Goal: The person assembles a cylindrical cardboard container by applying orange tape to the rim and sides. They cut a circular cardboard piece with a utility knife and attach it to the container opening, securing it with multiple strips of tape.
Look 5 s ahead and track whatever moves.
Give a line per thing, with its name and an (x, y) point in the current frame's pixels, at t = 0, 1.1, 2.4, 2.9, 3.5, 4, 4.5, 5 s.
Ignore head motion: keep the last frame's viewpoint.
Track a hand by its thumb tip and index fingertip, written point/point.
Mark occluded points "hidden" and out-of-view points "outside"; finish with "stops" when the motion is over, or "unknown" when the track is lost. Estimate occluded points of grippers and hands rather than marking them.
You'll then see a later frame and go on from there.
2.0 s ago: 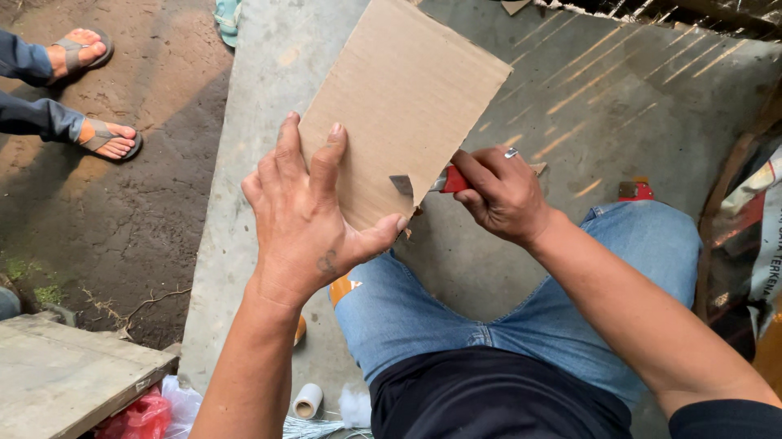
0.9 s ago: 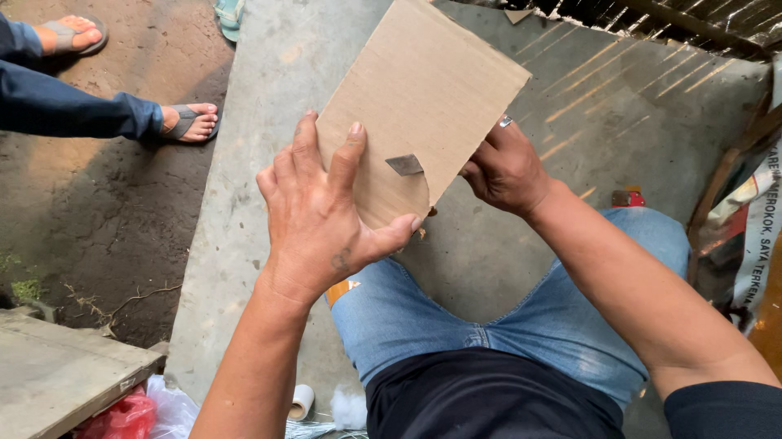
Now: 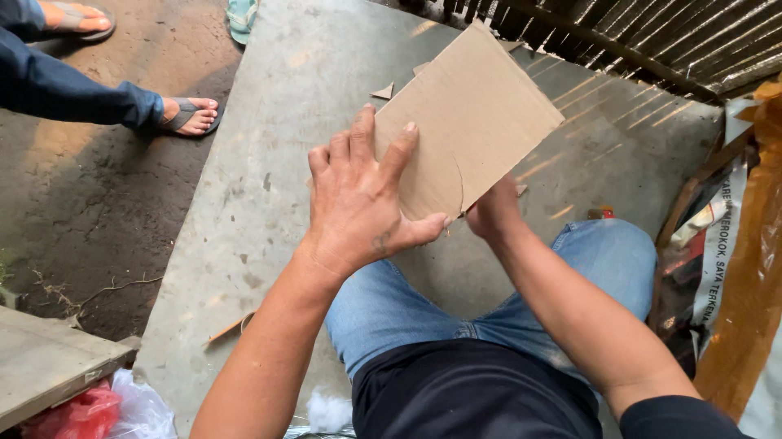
cardboard sheet trimmed into a disc: (452, 132) (412, 138) (422, 142) (427, 147) (434, 147) (433, 146) (430, 157) (397, 169)
red utility knife: hidden (456, 210) (459, 202) (423, 165) (418, 162) (415, 148) (410, 138) (490, 135)
left hand: (439, 224)/(409, 127) (403, 209)/(383, 117) (406, 212)/(373, 119) (420, 222)/(381, 124) (421, 227)/(387, 129) (422, 227)/(389, 128) (425, 230)/(393, 132) (428, 229)/(394, 131)
right hand: (475, 158)/(467, 145) (467, 196)/(469, 174) (453, 219)/(462, 179) (463, 198)/(458, 173) (466, 185)/(451, 166) (450, 171)/(445, 148) (440, 167)/(434, 140) (489, 140)/(486, 136)

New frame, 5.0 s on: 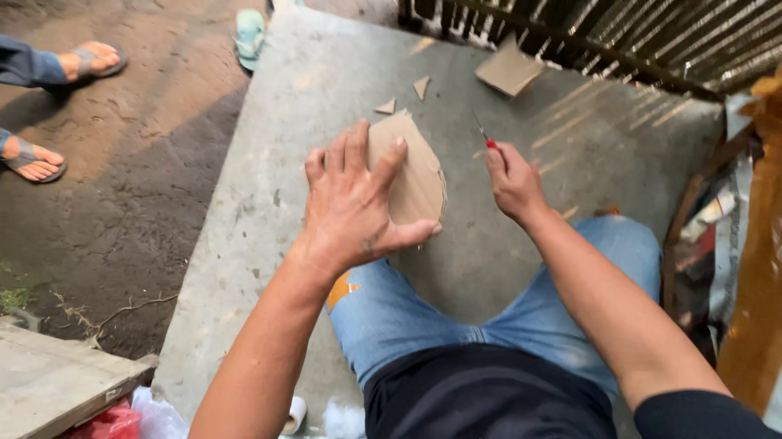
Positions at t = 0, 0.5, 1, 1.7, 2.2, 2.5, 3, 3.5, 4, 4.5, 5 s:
cardboard sheet trimmed into a disc: (403, 174) (389, 170) (379, 163) (367, 168) (374, 161) (375, 161) (376, 158) (375, 164) (378, 169) stops
red utility knife: (489, 141) (458, 116) (470, 142) (456, 196) (437, 221) (435, 218) (443, 217) (439, 216) (442, 213) (429, 194) (441, 184)
taped cardboard tube: hidden hidden (386, 224) (399, 211) stops
left hand: (435, 232)/(400, 139) (380, 203)/(338, 143) (336, 195)/(318, 157) (390, 212)/(339, 140) (396, 212)/(349, 125) (399, 216)/(355, 128) (398, 218)/(354, 126) (400, 219)/(356, 130) (398, 223)/(356, 132) (397, 225)/(355, 133) (396, 230)/(357, 139)
right hand: (489, 145)/(485, 142) (424, 146)/(421, 120) (426, 170)/(434, 155) (446, 206)/(445, 191) (442, 242)/(449, 204) (440, 239)/(450, 200) (440, 233)/(449, 197) (439, 230)/(449, 193) (440, 224)/(449, 186) (434, 208)/(436, 175) (440, 198)/(437, 163)

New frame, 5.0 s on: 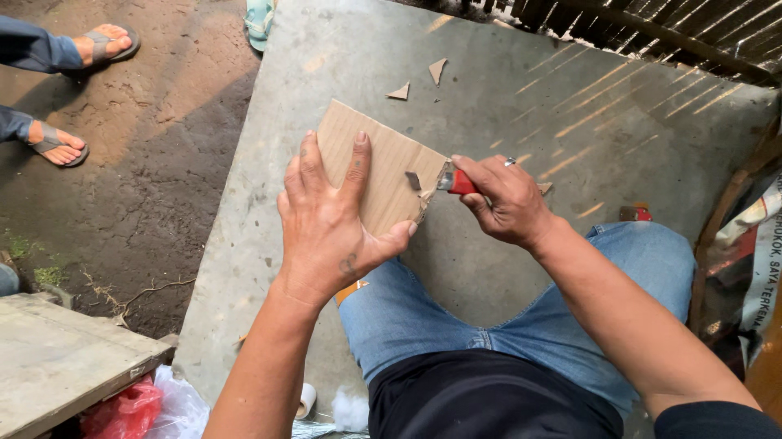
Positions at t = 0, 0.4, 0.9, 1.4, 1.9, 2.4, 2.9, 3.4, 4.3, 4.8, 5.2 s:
cardboard sheet trimmed into a disc: (381, 171) (384, 176) (379, 178) (380, 190) (371, 182) (369, 188) (380, 203) (375, 178) (385, 179) (384, 186) (394, 197)
red utility knife: (456, 182) (458, 179) (448, 157) (482, 112) (512, 108) (460, 128) (465, 177) (450, 235) (450, 228) (443, 205) (450, 221)
left hand: (403, 233)/(360, 137) (408, 236)/(364, 140) (407, 239)/(364, 143) (410, 245)/(375, 148) (392, 252)/(382, 151) (344, 214)/(287, 181) (340, 200)/(344, 136) (403, 230)/(366, 144) (406, 234)/(376, 144) (405, 240)/(379, 149) (402, 248)/(381, 148)
right hand: (454, 197)/(452, 159) (448, 184)/(442, 149) (447, 172)/(440, 139) (466, 141)/(461, 124) (469, 143)/(467, 120) (420, 146)/(422, 142) (423, 190)/(425, 170) (451, 250)/(458, 219) (446, 246)/(455, 211) (448, 223)/(452, 188) (451, 241)/(459, 203)

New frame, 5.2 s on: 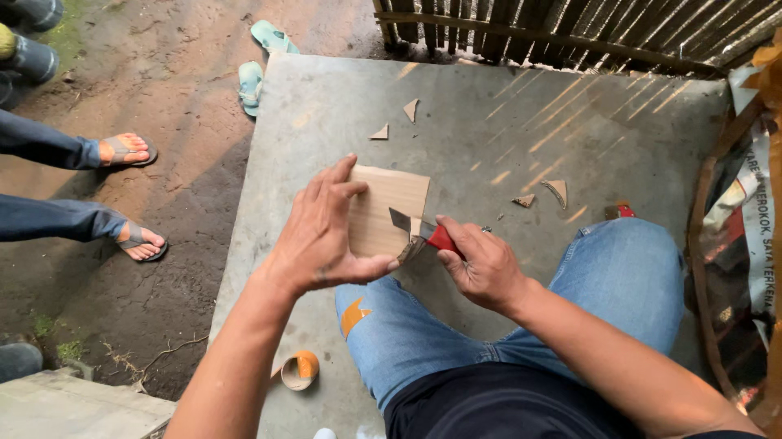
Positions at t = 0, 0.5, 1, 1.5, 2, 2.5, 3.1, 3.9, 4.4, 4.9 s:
cardboard sheet trimmed into a disc: (381, 217) (380, 220) (385, 216) (386, 220) (384, 220) (384, 225) (392, 224) (399, 209) stops
red utility knife: (437, 235) (438, 236) (443, 224) (452, 214) (440, 197) (447, 180) (445, 175) (449, 226) (454, 220) (470, 144)
taped cardboard tube: (413, 249) hidden hidden hidden hidden hidden (429, 244) (444, 224) stops
left hand: (395, 263)/(364, 175) (410, 261)/(367, 188) (411, 261)/(369, 186) (410, 266)/(370, 191) (411, 268)/(374, 194) (414, 275)/(379, 197) (397, 280)/(396, 195) (417, 255)/(395, 190) stops
right hand: (441, 253)/(443, 218) (444, 252)/(446, 216) (450, 237)/(447, 203) (452, 221)/(443, 191) (442, 206)/(429, 180) (450, 189)/(438, 169) (424, 195)/(413, 181) (469, 245)/(466, 213) (461, 231)/(460, 199) (472, 164)/(467, 146)

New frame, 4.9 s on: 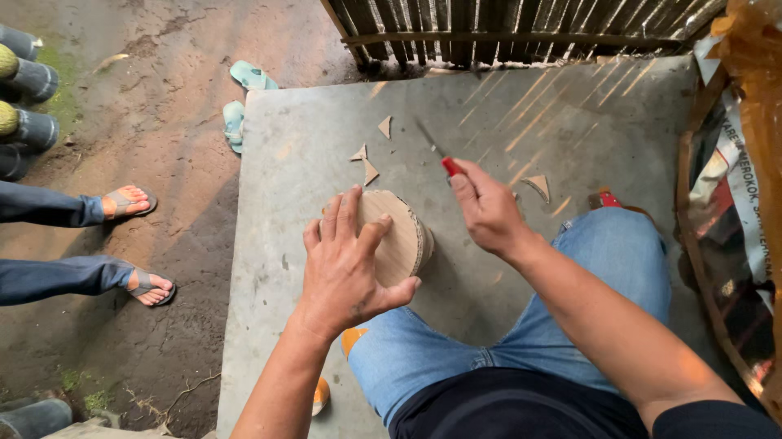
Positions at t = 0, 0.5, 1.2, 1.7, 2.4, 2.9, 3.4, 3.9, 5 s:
cardboard sheet trimmed into a disc: (382, 238) (391, 236) (399, 236) (386, 226) (356, 239) (350, 246) (349, 256) (390, 264) (390, 264)
red utility knife: (450, 166) (446, 186) (443, 190) (432, 178) (648, 149) (662, 321) (631, 355) hidden hidden
red tape dispenser with orange tape: (607, 200) (607, 200) (607, 200) (607, 200) (607, 200) (607, 200) (621, 238) (729, 221) outside
taped cardboard tube: (424, 245) (387, 295) (388, 299) (373, 296) (423, 254) (425, 248) (414, 255) (390, 319) (390, 319)
left hand: (407, 287)/(381, 223) (355, 266)/(312, 214) (344, 273)/(324, 226) (338, 259)/(331, 217) (380, 285)/(341, 218) (374, 291)/(332, 223) (364, 281)/(333, 227) (270, 364)/(266, 307) (427, 397)/(429, 393)
right hand: (451, 186)/(445, 168) (421, 209)/(422, 192) (419, 214)/(417, 196) (409, 210)/(407, 192) (646, 166)/(635, 150) (657, 308)/(697, 311) (605, 252)/(635, 220) outside outside/(495, 396)

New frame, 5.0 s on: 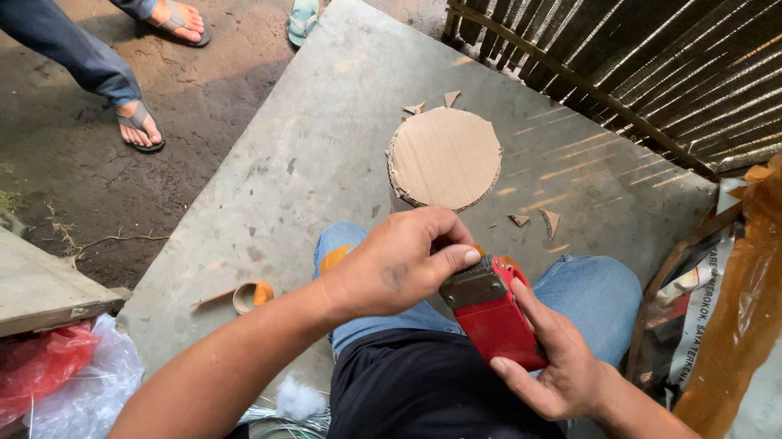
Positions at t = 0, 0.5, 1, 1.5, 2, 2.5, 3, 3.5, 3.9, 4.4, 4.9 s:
red tape dispenser with orange tape: (495, 315) (525, 292) (519, 268) (514, 267) (506, 267) (506, 268) (507, 264) (510, 267) (523, 270) (490, 303) (512, 314)
left hand: (466, 258)/(463, 259) (425, 80)/(413, 91) (428, 82)/(417, 96) (431, 101)/(422, 117) (423, 119)/(428, 106) (419, 117)/(427, 116) (440, 221)/(447, 108) (454, 225)/(502, 159) (492, 221)/(500, 148) (467, 230)/(496, 148) (488, 202)/(508, 155)
right hand: (501, 364)/(518, 284) (528, 323)/(535, 250) (527, 284)/(523, 224) (515, 290)/(522, 226) (512, 290)/(519, 229) (512, 289)/(519, 229) (512, 285)/(519, 225) (514, 296)/(522, 235) (522, 275)/(516, 226) (484, 305)/(480, 261) (515, 308)/(519, 277)

